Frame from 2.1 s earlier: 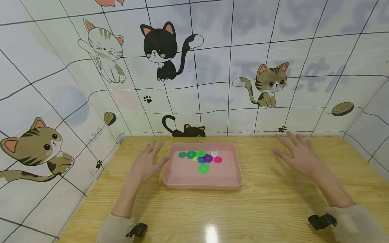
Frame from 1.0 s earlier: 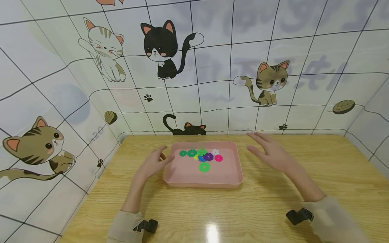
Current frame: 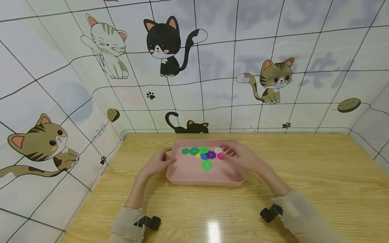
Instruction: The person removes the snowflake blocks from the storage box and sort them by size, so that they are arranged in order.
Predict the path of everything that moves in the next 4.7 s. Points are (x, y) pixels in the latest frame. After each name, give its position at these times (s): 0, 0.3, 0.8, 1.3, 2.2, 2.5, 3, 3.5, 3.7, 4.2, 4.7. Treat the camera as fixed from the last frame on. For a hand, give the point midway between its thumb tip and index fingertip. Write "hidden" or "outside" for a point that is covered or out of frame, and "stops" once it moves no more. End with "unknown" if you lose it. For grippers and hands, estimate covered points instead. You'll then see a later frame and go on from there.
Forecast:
light green snowflake block: (207, 165) (207, 165) (207, 165) (207, 165) (214, 158) (224, 152) (236, 146) (246, 147) (248, 150) (249, 153) (248, 155)
right hand: (220, 150) (214, 159) (208, 164) (208, 166) (217, 157) (227, 150) (241, 147) (252, 147) (253, 150) (255, 153) (256, 152)

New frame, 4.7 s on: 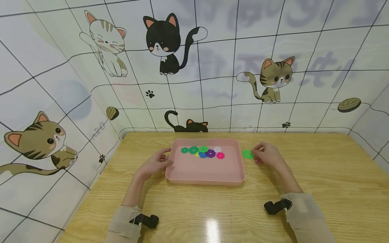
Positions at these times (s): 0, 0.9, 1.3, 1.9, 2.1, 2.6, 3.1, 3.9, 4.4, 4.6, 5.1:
purple snowflake block: (210, 153) (210, 153) (210, 153) (210, 153) (210, 153) (210, 153) (211, 153) (212, 151) (221, 145) (225, 143) (241, 138)
right hand: (255, 152) (249, 142) (238, 144) (222, 150) (218, 151) (211, 151) (211, 152) (214, 150) (224, 145) (228, 144) (244, 138)

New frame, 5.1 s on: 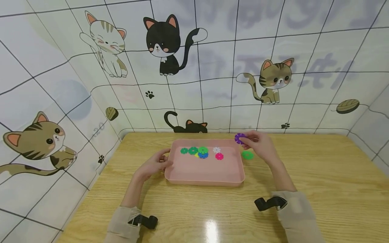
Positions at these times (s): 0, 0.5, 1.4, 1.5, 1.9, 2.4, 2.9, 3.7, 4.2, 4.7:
purple snowflake block: (240, 138) (253, 143) (259, 155) stops
right hand: (243, 138) (258, 143) (264, 154) (265, 155) (264, 155) (263, 154) (258, 148) (241, 144) (222, 150) (208, 153)

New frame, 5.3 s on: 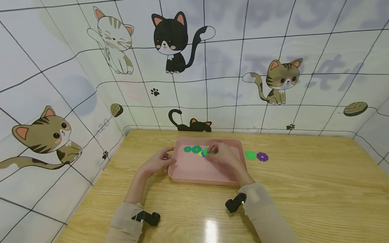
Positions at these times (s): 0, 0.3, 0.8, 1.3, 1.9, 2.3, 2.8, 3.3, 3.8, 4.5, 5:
light green snowflake block: (207, 151) (208, 152) (208, 153) (214, 150) (232, 144) (245, 144) (259, 145) (270, 149) (275, 156) stops
right hand: (210, 154) (210, 153) (210, 154) (215, 150) (233, 143) (246, 142) (262, 143) (274, 146) (279, 155) (279, 157) (278, 151)

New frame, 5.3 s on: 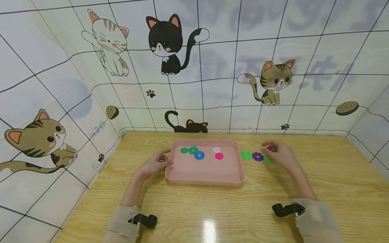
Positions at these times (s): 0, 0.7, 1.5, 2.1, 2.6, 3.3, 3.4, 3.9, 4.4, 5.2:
blue snowflake block: (199, 155) (199, 155) (199, 155) (199, 155) (201, 157) (203, 156) (204, 155) (212, 155) (224, 151) (251, 142)
right hand: (264, 148) (240, 148) (214, 157) (202, 155) (198, 155) (203, 157) (203, 157) (212, 153) (226, 148) (254, 139)

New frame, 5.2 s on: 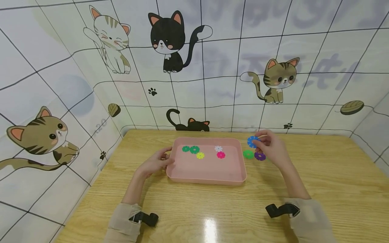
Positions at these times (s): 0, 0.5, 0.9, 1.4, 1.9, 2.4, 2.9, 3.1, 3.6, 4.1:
blue snowflake block: (253, 142) (273, 142) (284, 151) (286, 158) stops
right hand: (257, 139) (277, 139) (288, 147) (289, 155) (289, 157) (288, 151) (276, 145) (269, 143) (250, 143) (228, 149)

